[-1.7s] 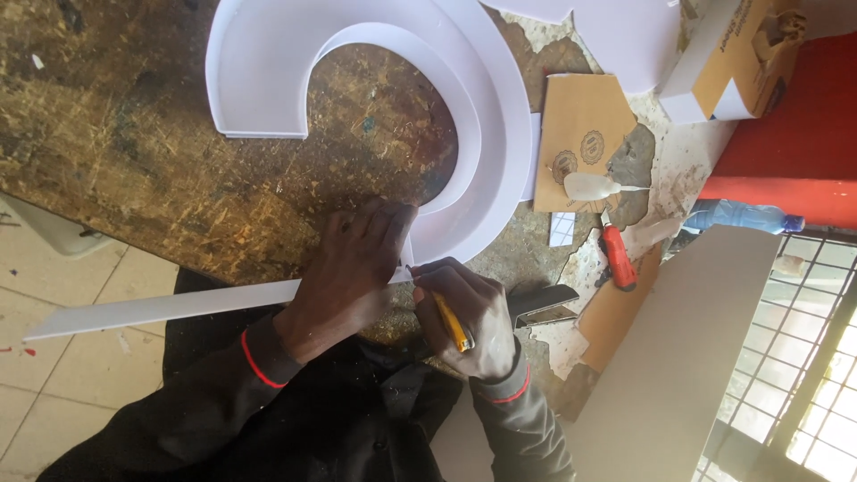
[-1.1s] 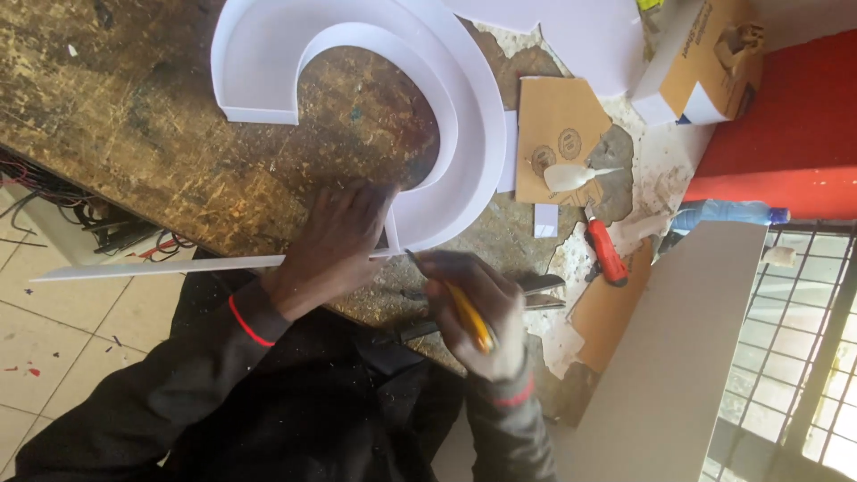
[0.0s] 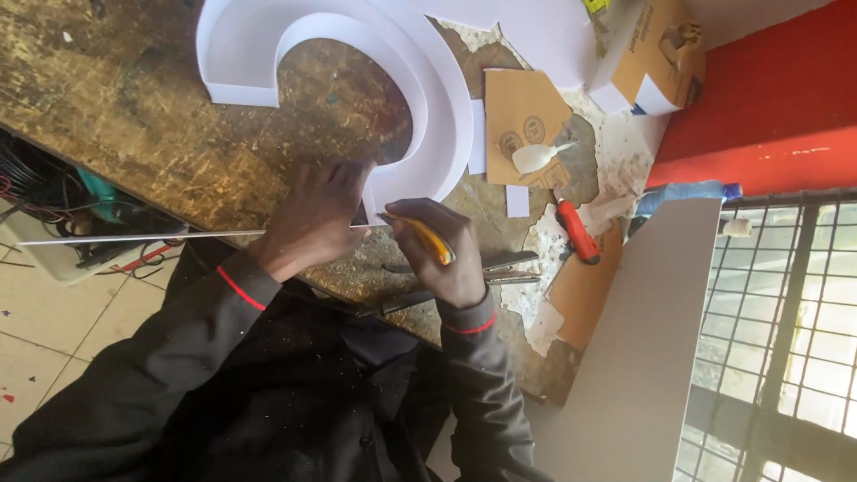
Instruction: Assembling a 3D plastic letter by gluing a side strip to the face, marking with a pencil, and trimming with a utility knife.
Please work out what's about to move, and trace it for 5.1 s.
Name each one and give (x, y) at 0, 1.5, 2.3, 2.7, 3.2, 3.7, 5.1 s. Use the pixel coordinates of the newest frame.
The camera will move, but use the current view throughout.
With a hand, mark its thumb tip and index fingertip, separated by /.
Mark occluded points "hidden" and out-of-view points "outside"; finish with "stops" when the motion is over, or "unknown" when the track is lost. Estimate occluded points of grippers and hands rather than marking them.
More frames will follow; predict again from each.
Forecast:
long white plastic strip: (194, 234) (204, 248) (208, 245) (208, 245) (207, 244) (208, 244) (187, 237)
yellow utility knife: (427, 240) (410, 236) (418, 235) (525, 265) (416, 237) (562, 290) (384, 216)
left hand: (370, 232)/(367, 169) (372, 228)/(373, 168) (368, 230)/(376, 168) (367, 242)/(377, 171) (359, 227)/(381, 169) (369, 244)/(380, 173) (344, 226)/(370, 154)
right hand: (395, 223)/(387, 211) (387, 219)/(382, 222) (389, 216)/(388, 222) (476, 231)/(471, 235) (391, 217)/(389, 224) (510, 251)/(503, 249) (353, 202)/(346, 204)

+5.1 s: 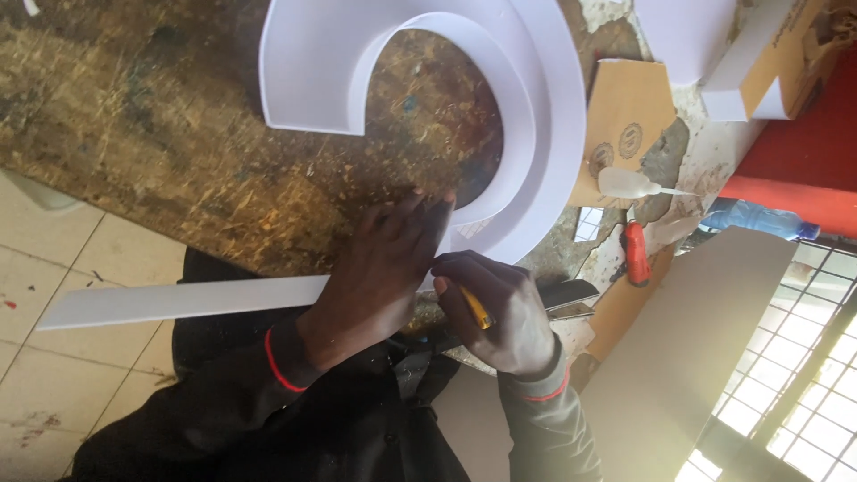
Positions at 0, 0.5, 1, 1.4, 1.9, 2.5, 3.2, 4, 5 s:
white C-shaped plastic letter: (525, 33) (518, 34) (515, 35) (519, 33) (514, 28) (515, 20) (499, 20) (516, 26) (510, 20)
yellow utility knife: (474, 308) (475, 324) (473, 324) (471, 329) (470, 331) (507, 356) (471, 334) (596, 376) (471, 326)
right hand: (437, 283)/(427, 277) (437, 294)/(429, 287) (439, 289)/(430, 284) (439, 295)/(430, 288) (440, 294)/(430, 292) (471, 316)/(451, 314) (443, 297)/(431, 289) (603, 217)/(582, 208) (442, 289)/(429, 287)

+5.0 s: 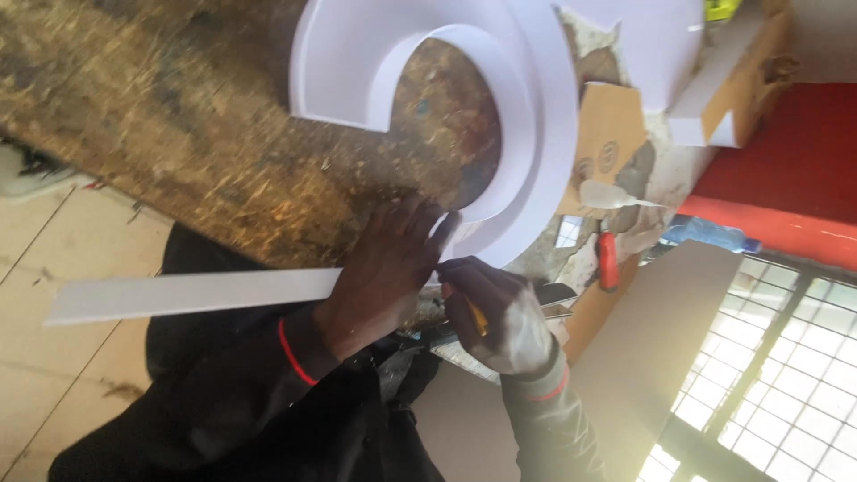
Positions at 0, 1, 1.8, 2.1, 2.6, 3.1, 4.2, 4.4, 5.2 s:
white C-shaped plastic letter: (520, 43) (526, 44) (525, 45) (530, 51) (528, 40) (525, 33) (534, 46) (536, 48) (549, 79)
long white plastic strip: (241, 288) (251, 285) (247, 287) (248, 289) (252, 285) (255, 292) (254, 284) (259, 284) (279, 294)
yellow utility knife: (478, 317) (485, 303) (486, 296) (584, 362) (507, 325) (497, 334) (675, 411) (632, 411) (598, 296)
left hand: (413, 257)/(457, 217) (412, 266)/(466, 213) (410, 278)/(460, 214) (405, 281)/(458, 215) (409, 257)/(466, 209) (404, 256)/(463, 220) (410, 266)/(460, 219) (421, 272)/(463, 224) (430, 282)/(475, 222)
right hand: (452, 283)/(438, 281) (452, 281)/(442, 277) (453, 269)/(439, 273) (489, 304)/(470, 297) (476, 299)/(456, 293) (478, 300)/(467, 304) (577, 303)/(565, 285) (602, 400)/(574, 384) (592, 275)/(591, 272)

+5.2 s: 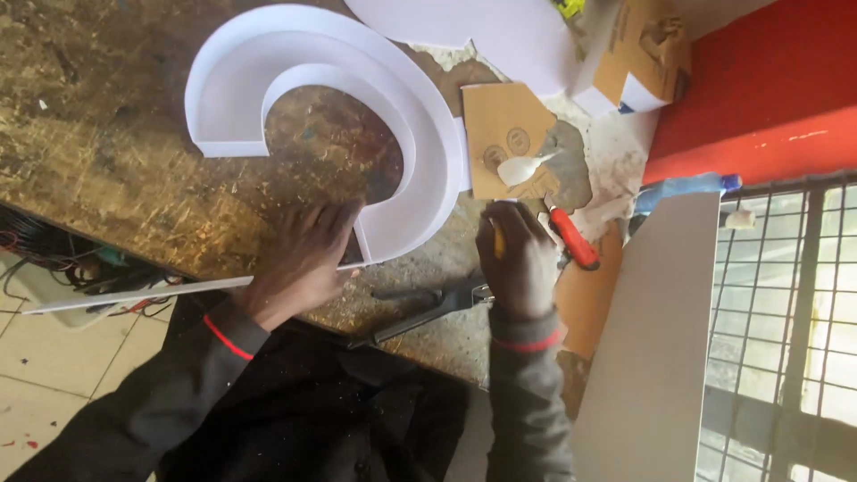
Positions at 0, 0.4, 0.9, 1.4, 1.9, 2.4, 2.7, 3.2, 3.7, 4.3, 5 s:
white C-shaped plastic letter: (368, 74) (371, 70) (375, 72) (373, 63) (373, 68) (358, 54) (353, 53) (340, 48) (352, 53) stops
long white plastic strip: (190, 288) (176, 275) (172, 278) (174, 272) (157, 263) (148, 266) (148, 264) (147, 273) (153, 276) (153, 277) (163, 288)
yellow utility knife: (498, 238) (482, 221) (482, 221) (470, 238) (387, 205) (388, 189) (344, 226) (332, 241) (341, 249) (343, 255) (418, 260)
left hand: (351, 274)/(361, 203) (336, 272)/(352, 200) (334, 270)/(350, 200) (329, 270)/(353, 198) (317, 249)/(339, 186) (314, 249)/(327, 174) (308, 232)/(325, 173) (307, 225)/(317, 171) (313, 234)/(326, 185) (316, 232)/(327, 186) (314, 250)/(331, 197)
right hand: (484, 220)/(480, 217) (378, 278)/(366, 242) (420, 255)/(407, 250) (482, 239)/(467, 222) (384, 228)/(387, 201) (381, 205)/(385, 198) (327, 237)/(326, 223) (318, 239)/(314, 232) (325, 241)/(323, 239) (327, 246)/(325, 240) (344, 238)/(350, 255)

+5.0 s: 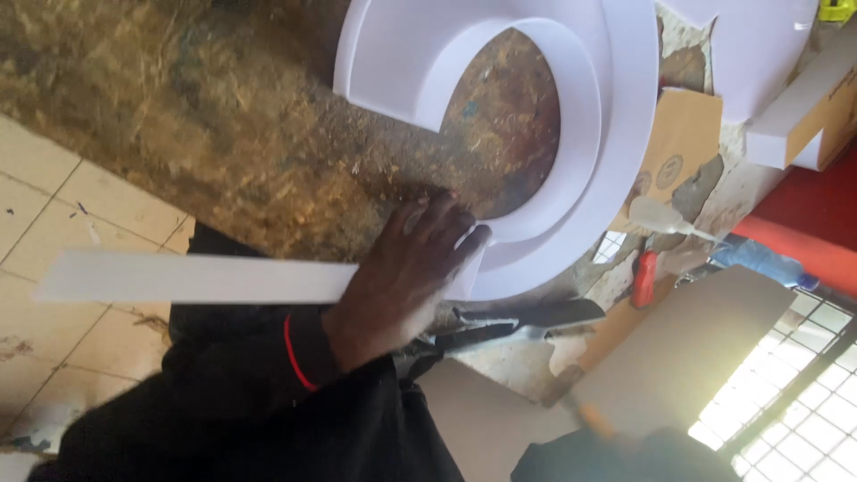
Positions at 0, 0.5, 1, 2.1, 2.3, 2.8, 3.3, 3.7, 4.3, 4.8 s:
white C-shaped plastic letter: (603, 40) (617, 55) (628, 78) (643, 126) (647, 119) (643, 132) (647, 137) (650, 131) (659, 128) (694, 119)
long white plastic strip: (252, 281) (253, 282) (258, 286) (248, 217) (255, 213) (257, 241) (244, 239) (235, 260) (271, 220) (300, 153)
yellow utility knife: (600, 426) (520, 367) (572, 476) (587, 250) stops
left hand: (428, 267)/(483, 232) (432, 266)/(490, 236) (419, 275)/(493, 254) (419, 268)/(427, 256) (416, 264)/(427, 252) (424, 272)/(428, 263) (415, 261)/(426, 255) (419, 257)/(423, 254) (455, 236)/(470, 213) (465, 165)/(493, 168)
right hand: (491, 307)/(492, 330) (488, 323)/(489, 327) (516, 348)/(513, 357) (451, 285)/(460, 278) (453, 276)/(460, 273) (457, 280)/(463, 280) (456, 279)/(459, 279) (442, 272)/(446, 272) (453, 285)/(457, 277) (492, 297)/(492, 288)

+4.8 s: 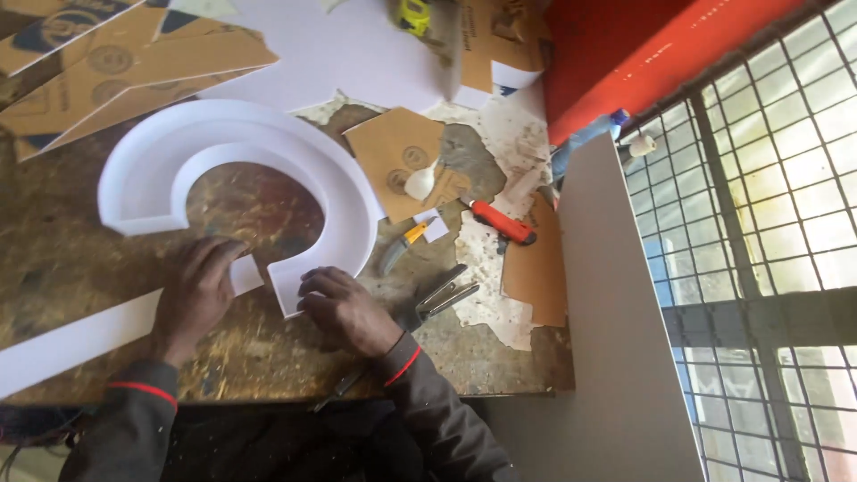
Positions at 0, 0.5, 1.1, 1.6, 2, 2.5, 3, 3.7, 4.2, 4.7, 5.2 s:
white C-shaped plastic letter: (268, 137) (256, 119) (207, 138) (229, 158) (169, 175) (157, 186) (151, 184) (148, 196) (171, 226) (179, 228) (244, 157)
black flat iron: (415, 311) (415, 311) (410, 320) (448, 318) (472, 321) (521, 288) (538, 267) (522, 293) stops
left hand: (231, 258)/(249, 246) (234, 286)/(246, 253) (234, 281)/(243, 260) (241, 291)/(243, 262) (246, 299)/(242, 269) (252, 313)/(250, 284) (251, 315)/(251, 282) (212, 319)/(242, 314) (272, 299)/(283, 285) (302, 311)/(289, 269) (284, 310)/(280, 271)
right hand: (302, 315)/(302, 310) (289, 305)/(289, 304) (322, 383)/(327, 342) (360, 349)/(386, 357) (382, 345)/(405, 348) (460, 316)/(468, 324) (481, 316)/(491, 318) (311, 340)/(323, 283) (338, 308)/(347, 265) (358, 312)/(358, 264) (392, 304)/(392, 267)

